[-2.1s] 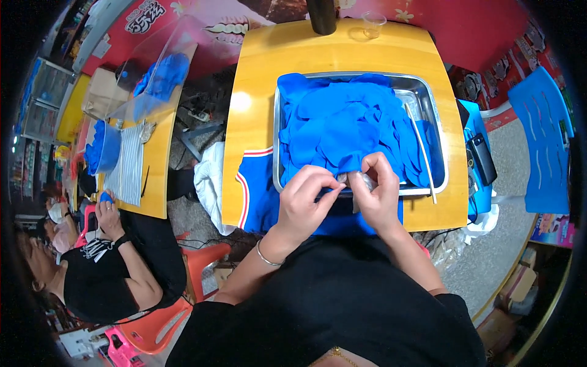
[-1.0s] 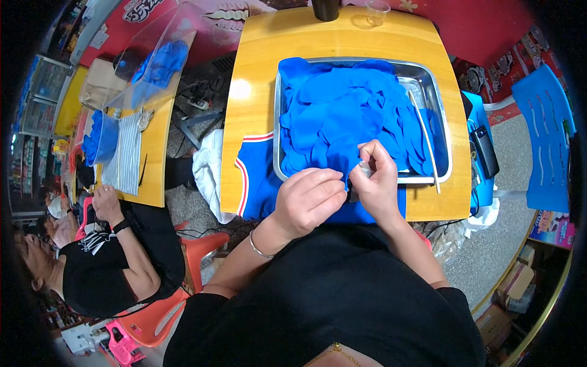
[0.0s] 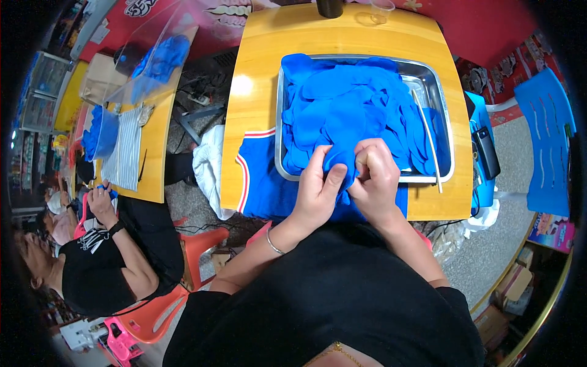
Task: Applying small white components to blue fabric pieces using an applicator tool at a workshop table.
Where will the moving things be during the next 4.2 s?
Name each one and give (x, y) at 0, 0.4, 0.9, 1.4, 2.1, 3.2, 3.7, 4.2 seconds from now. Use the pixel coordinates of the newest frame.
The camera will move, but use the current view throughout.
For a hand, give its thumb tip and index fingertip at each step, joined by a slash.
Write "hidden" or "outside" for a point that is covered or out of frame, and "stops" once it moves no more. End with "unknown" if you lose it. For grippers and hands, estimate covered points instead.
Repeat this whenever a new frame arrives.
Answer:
small stack of blue fabric petals: (339, 167) (333, 165) (329, 161) (329, 164) (318, 198) (327, 202) stops
small grey stone-like block: (361, 168) (358, 168) (357, 163) (351, 167) (352, 200) (340, 196) (343, 206) (341, 202)
left hand: (345, 160)/(343, 151) (330, 147)/(335, 140) (328, 147)/(334, 137) (327, 147)/(332, 139) (329, 174)/(333, 187) (334, 206)/(328, 194) (328, 202)/(327, 197) (329, 204)/(327, 197)
right hand: (352, 168)/(365, 167) (344, 171)/(354, 159) (346, 161)/(357, 146) (345, 167)/(346, 170) (364, 225)/(354, 183) (347, 194)/(347, 184) (355, 204)/(349, 196) (352, 207)/(354, 198)

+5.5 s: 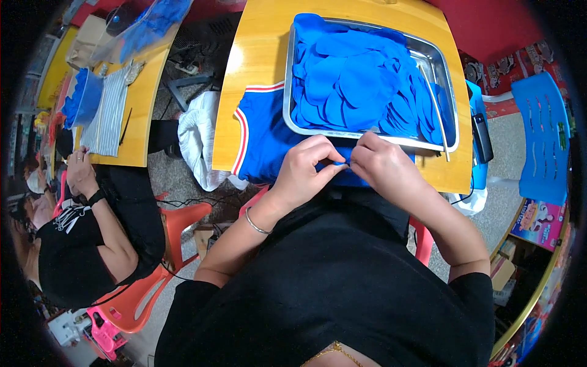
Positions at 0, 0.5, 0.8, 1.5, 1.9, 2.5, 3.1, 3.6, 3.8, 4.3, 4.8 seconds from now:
small stack of blue fabric petals: (338, 165) (338, 160) (331, 160) (335, 167) (338, 171) (346, 164) (346, 161) (344, 168) (349, 181) (366, 190) (447, 138)
small grey stone-like block: hidden (360, 158) (348, 161) hidden hidden hidden hidden hidden hidden hidden hidden
left hand: (343, 164)/(338, 158) (343, 163)/(339, 158) (335, 159)/(331, 154) (336, 166)/(335, 163) (341, 170)/(338, 165) (341, 172)/(342, 164) (342, 172)/(341, 162) (339, 171)/(338, 162) (344, 178)/(345, 167) (361, 196)/(361, 182) (360, 113)/(378, 87)
right hand: (365, 165)/(363, 160) (370, 159)/(363, 147) (359, 163)/(361, 155) (363, 164)/(361, 158) (359, 164)/(360, 162) (362, 168)/(360, 154) (362, 163)/(363, 154) (366, 169)/(359, 163) (364, 178)/(364, 169) (375, 204)/(391, 187) (468, 147)/(471, 117)

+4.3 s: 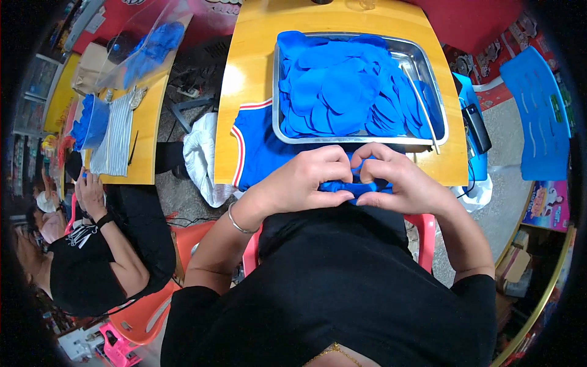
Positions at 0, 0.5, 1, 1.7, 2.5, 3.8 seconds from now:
small stack of blue fabric petals: (353, 188) (414, 123) (396, 119) (354, 116) (373, 70) (359, 85)
left hand: (349, 195)/(347, 181) (333, 115)/(352, 90) (309, 83)/(369, 81) (317, 76)/(368, 71) (298, 77)/(360, 62) (295, 87)/(349, 77)
right hand: (362, 201)/(377, 182) (435, 128)/(436, 99) (390, 93)/(388, 54) (354, 104)/(350, 83) (399, 85)/(396, 70) (378, 77)/(378, 67)

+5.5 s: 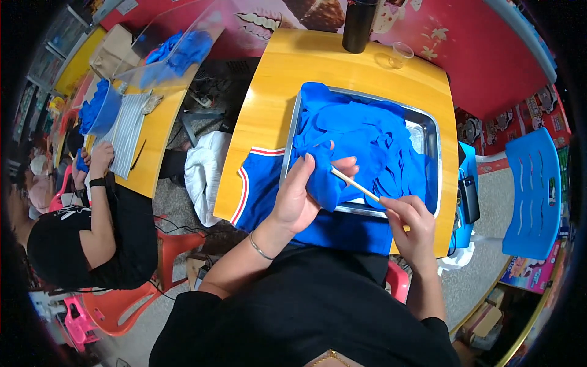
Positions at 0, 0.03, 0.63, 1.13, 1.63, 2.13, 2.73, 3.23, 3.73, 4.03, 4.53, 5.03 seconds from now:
small stack of blue fabric petals: (322, 177) (322, 177) (321, 180) (326, 178) (321, 166) (321, 161) (311, 157) (307, 171) (316, 182) (314, 185) (311, 186) (310, 183)
thin wooden applicator stick: (371, 195) (372, 197) (371, 204) (364, 207) (354, 210) (339, 210) (329, 207) (351, 205) (361, 199) (360, 199) (357, 201) (356, 204)
left hand: (307, 150)/(337, 143) (307, 151)/(337, 144) (305, 150)/(336, 145) (310, 151)/(329, 138) (314, 152)/(322, 133) (312, 145)/(329, 137) (303, 135)/(321, 125) (297, 143)/(312, 135) (299, 157)/(321, 146) (301, 161)/(315, 145) (296, 160)/(314, 147) (299, 160)/(321, 152)
right hand: (395, 210)/(389, 197) (394, 211)/(388, 197) (386, 211)/(379, 200) (364, 209)/(363, 196) (354, 210)/(353, 195) (343, 207)/(340, 192) (333, 206)/(330, 193) (352, 203)/(349, 193) (358, 203)/(356, 193) (362, 202)/(356, 191) (360, 205)/(353, 194) (354, 204)/(350, 192)

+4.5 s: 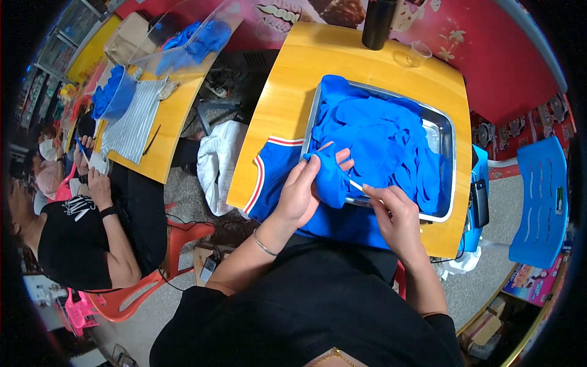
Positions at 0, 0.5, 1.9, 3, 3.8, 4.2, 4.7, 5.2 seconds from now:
small stack of blue fabric petals: (329, 177) (329, 174) (329, 178) (329, 172) (329, 175) (328, 174) (329, 169) (332, 164)
left hand: (316, 151)/(334, 139) (319, 151)/(341, 144) (315, 150)/(335, 138) (322, 150)/(331, 136) (323, 149)/(339, 143) (328, 150)/(341, 141) (335, 154)/(337, 138) (331, 143)/(344, 137)
right hand: (376, 199)/(370, 187) (371, 198)/(367, 186) (367, 202)/(359, 194) (378, 194)/(374, 181) (374, 195)/(370, 181) (380, 195)/(372, 184) (374, 187)/(369, 175) (370, 193)/(366, 181)

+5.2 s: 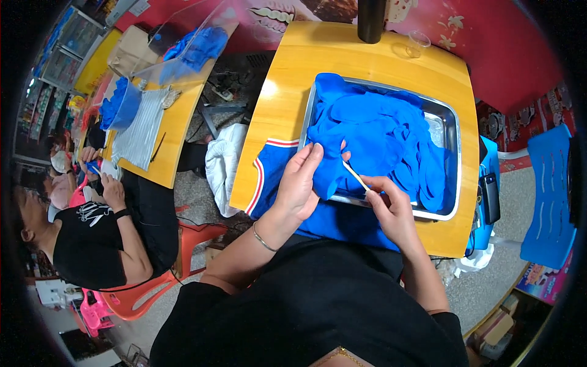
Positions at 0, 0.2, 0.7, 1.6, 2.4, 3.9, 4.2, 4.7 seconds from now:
small stack of blue fabric petals: (327, 165) (331, 167) (328, 169) (329, 169) (344, 171) (349, 176) (371, 165) (374, 157)
thin wooden applicator stick: (370, 190) (372, 187) (375, 182) (373, 174) (417, 148) (372, 128) stops
left hand: (325, 143)/(338, 137) (329, 145)/(340, 136) (328, 148)/(334, 134) (327, 150)/(335, 145) (339, 150)/(343, 143) (295, 149)/(351, 133) (318, 150)/(361, 149) (357, 175)/(357, 163)
right hand: (368, 192)/(364, 180) (370, 187)/(365, 174) (381, 185)/(373, 171) (379, 178)/(370, 166) (429, 159)/(425, 143) (359, 203)/(364, 180) (369, 157)/(381, 144) (368, 149)/(380, 142)

